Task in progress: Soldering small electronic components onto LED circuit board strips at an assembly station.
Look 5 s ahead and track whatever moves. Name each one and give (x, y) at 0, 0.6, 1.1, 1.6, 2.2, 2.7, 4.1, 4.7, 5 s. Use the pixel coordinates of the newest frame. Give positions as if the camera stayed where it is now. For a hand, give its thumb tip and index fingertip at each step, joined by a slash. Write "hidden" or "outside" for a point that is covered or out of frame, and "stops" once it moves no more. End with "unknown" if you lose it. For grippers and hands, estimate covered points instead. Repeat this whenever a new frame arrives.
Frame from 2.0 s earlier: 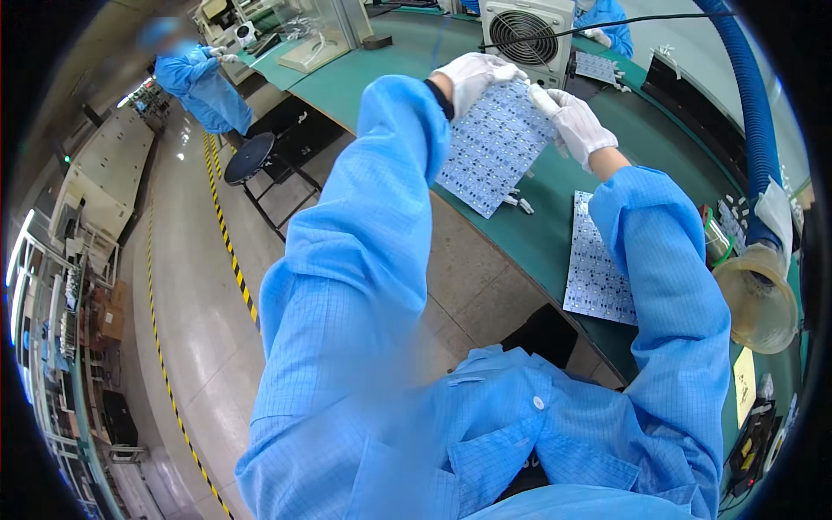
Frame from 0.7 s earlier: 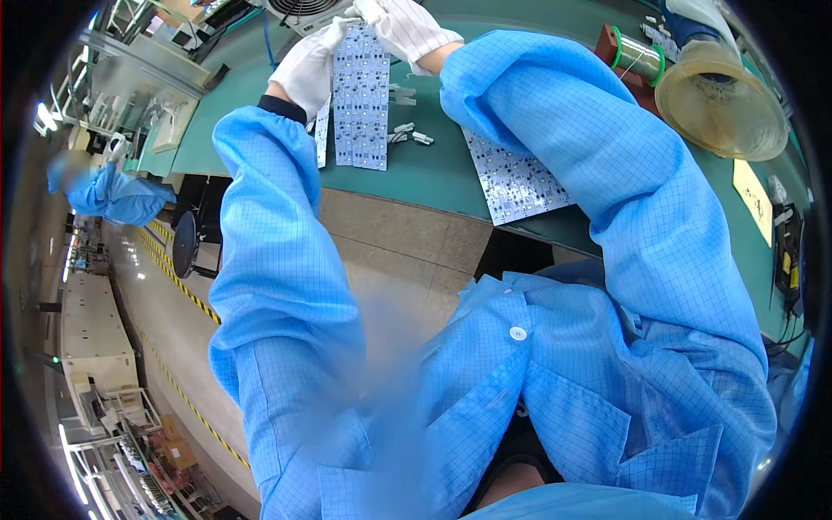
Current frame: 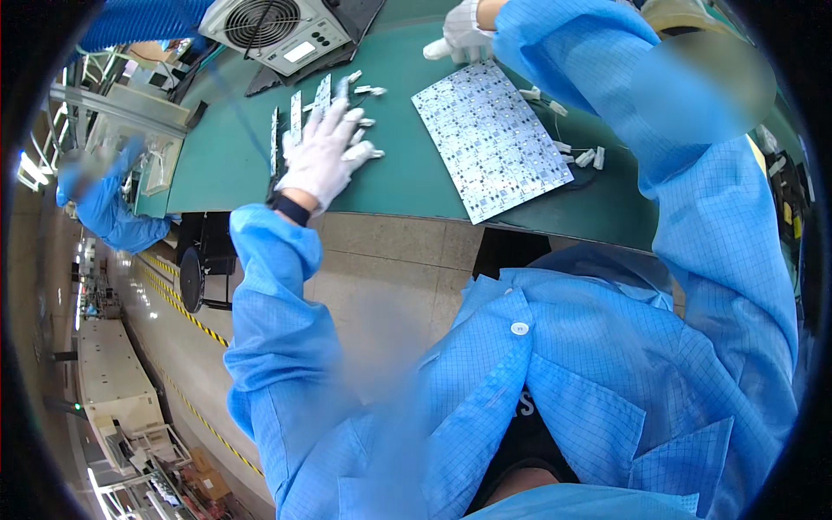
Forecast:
LED circuit board panel, separable into strips: (491, 140) (375, 136) (381, 131) (395, 127) (384, 136) (373, 124) stops
LED board strip with three wired connectors: hidden hidden hidden hidden hidden (568, 145) (600, 214) (578, 162) (577, 173)
left hand: (358, 145)/(353, 110) (337, 62)/(345, 49) (340, 68)/(332, 64) (379, 67)/(382, 52) (376, 81)/(380, 50) (382, 158)/(382, 120) (681, 206)/(679, 208) (634, 152)/(633, 141) (644, 159)/(644, 153)
right hand: (429, 55)/(469, 41) (363, 61)/(394, 62) (392, 54)/(398, 52) (366, 37)/(376, 39) (411, 54)/(414, 47) outside/(556, 40) (724, 214)/(685, 168) (785, 197)/(764, 166) (752, 239)/(698, 179)

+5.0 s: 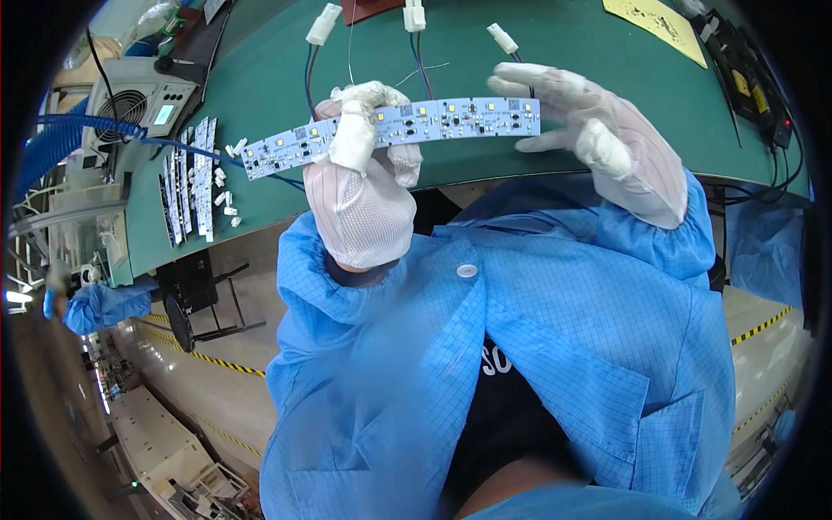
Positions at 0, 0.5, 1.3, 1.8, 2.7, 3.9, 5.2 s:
LED board strip with three wired connectors: (393, 125) (383, 135) (401, 142) (402, 134) (430, 130) (270, 43) (270, 43)
left hand: (355, 103)/(377, 88) (347, 117)/(366, 99) (359, 130)/(376, 107) (348, 145)/(372, 102) (340, 211)/(291, 151) (205, 89)/(194, 84) (375, 67)/(394, 48)
right hand: (596, 123)/(513, 69) (586, 94)/(497, 23) (463, 163)/(480, 93) (493, 155)/(496, 96) (522, 127)/(519, 79) (500, 146)/(495, 94) (498, 131)/(520, 37)

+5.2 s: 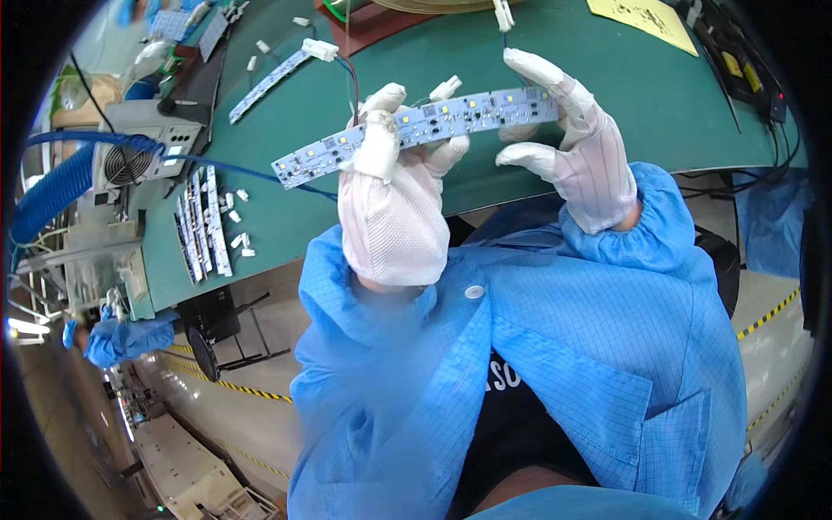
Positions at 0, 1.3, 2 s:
LED board strip with three wired connectors: (415, 126) (427, 171) (423, 163)
left hand: (375, 113)/(390, 88) (460, 211)/(415, 133) (356, 224)/(311, 167)
right hand: (499, 161)/(509, 64) (527, 186)/(515, 118) (526, 172)/(517, 114)

